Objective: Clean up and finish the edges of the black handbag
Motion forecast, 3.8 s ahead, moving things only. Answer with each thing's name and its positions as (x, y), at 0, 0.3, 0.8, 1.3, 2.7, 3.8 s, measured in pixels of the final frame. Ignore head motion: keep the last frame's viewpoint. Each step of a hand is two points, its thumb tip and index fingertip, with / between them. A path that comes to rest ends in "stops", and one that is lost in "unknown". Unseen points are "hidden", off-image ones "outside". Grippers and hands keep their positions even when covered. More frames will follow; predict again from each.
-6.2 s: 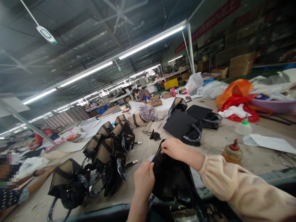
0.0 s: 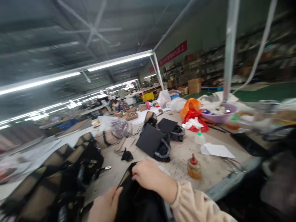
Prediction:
black handbag: (141, 200) (138, 216) (138, 213) (138, 211) (138, 209) (138, 207)
left hand: (117, 189)/(120, 196) (118, 189)/(116, 196) (119, 189)/(118, 196) (120, 188)/(118, 194) (124, 177)/(122, 183) (126, 178)/(124, 184)
right hand: (133, 178)/(136, 177) (131, 174)/(133, 176) (130, 170)/(133, 171) (129, 169)/(132, 170) (128, 167)/(131, 167) (131, 166)/(129, 163)

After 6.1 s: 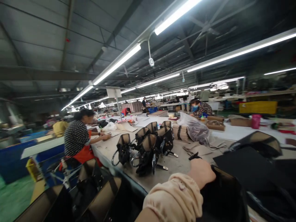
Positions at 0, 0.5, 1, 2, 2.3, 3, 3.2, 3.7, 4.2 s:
black handbag: (222, 197) (224, 205) (228, 217) (220, 219) (221, 217) outside outside outside outside

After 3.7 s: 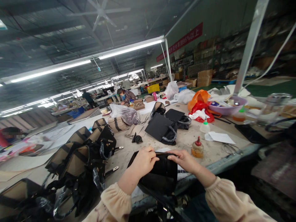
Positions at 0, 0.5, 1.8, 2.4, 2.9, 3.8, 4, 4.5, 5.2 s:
left hand: (158, 158)/(155, 161) (157, 156)/(155, 160) (156, 152)/(154, 156) (149, 154)/(147, 156) (149, 152)/(146, 155) (141, 153)/(139, 156) (140, 151)/(140, 154) (140, 151)/(139, 154) (139, 155)/(138, 157)
right hand: (168, 157)/(165, 154) (167, 154)/(165, 155) (162, 154)/(162, 155) (158, 152)/(160, 156) (158, 153)/(160, 156) (154, 150)/(159, 154) (154, 150)/(159, 154) (147, 149)/(152, 153) (144, 151)/(147, 153)

